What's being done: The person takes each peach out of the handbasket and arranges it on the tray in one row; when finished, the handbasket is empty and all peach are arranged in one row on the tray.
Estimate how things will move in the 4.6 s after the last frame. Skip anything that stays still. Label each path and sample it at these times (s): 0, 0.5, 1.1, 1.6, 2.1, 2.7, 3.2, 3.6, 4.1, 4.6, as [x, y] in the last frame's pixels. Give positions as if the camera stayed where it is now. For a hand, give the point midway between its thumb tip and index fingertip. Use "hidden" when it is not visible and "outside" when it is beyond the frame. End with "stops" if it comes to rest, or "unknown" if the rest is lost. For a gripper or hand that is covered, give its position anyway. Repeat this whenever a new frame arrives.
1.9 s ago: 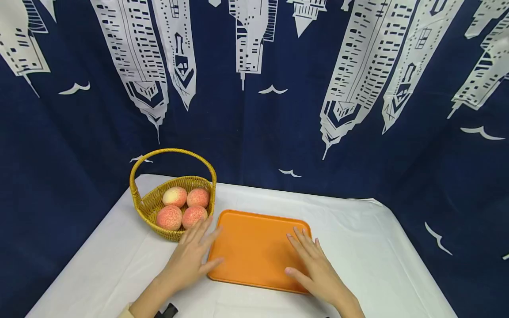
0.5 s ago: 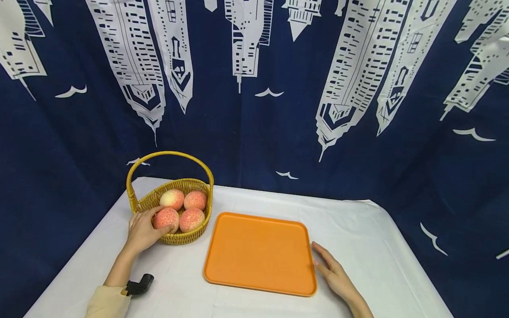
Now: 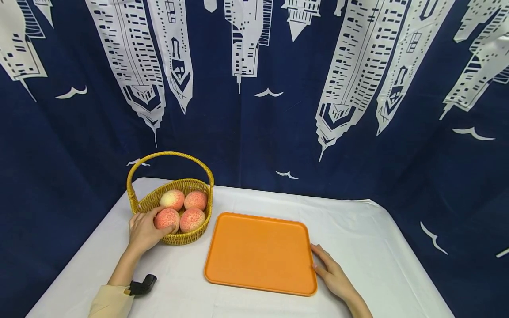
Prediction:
pink and yellow peach: [167, 220] [166, 220] [168, 212] [204, 214] [265, 230] [291, 244] [298, 249] [301, 251] stops
left hand: [173, 217] [172, 216] [174, 209] [213, 212] [275, 228] [301, 241] [309, 246] [312, 249] [308, 247] [279, 232]

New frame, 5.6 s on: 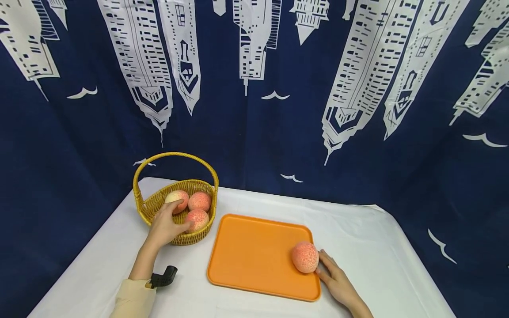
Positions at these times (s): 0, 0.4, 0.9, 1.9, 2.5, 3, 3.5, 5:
pink and yellow peach: [197, 220] [197, 220] [197, 221] [197, 219] [196, 206] [228, 218] [265, 237] [279, 251]
left hand: [192, 212] [197, 216] [201, 217] [202, 216] [201, 204] [234, 215] [273, 235] [287, 248]

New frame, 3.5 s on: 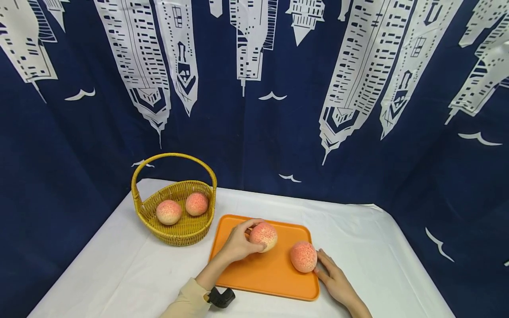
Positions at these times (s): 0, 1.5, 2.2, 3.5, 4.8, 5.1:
pink and yellow peach: [263, 237] [278, 251] stops
pink and yellow peach: [169, 212] [169, 212] [169, 212] [176, 210] [205, 210] [232, 222]
left hand: [271, 235] [285, 248] [253, 218] [184, 206] [214, 209] [240, 222]

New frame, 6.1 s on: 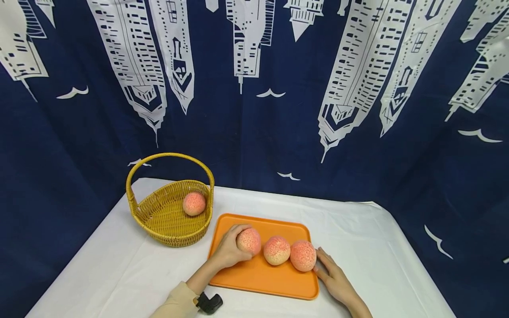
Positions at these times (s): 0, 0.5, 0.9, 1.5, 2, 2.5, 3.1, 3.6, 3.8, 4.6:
pink and yellow peach: [194, 204] [194, 204] [194, 204] [194, 204] [194, 204] [195, 203] [195, 204] [193, 199] [198, 201] [224, 234]
left hand: [258, 241] [259, 243] [261, 243] [251, 225] [197, 191] [200, 199] [200, 198] [199, 197] [204, 200] [230, 232]

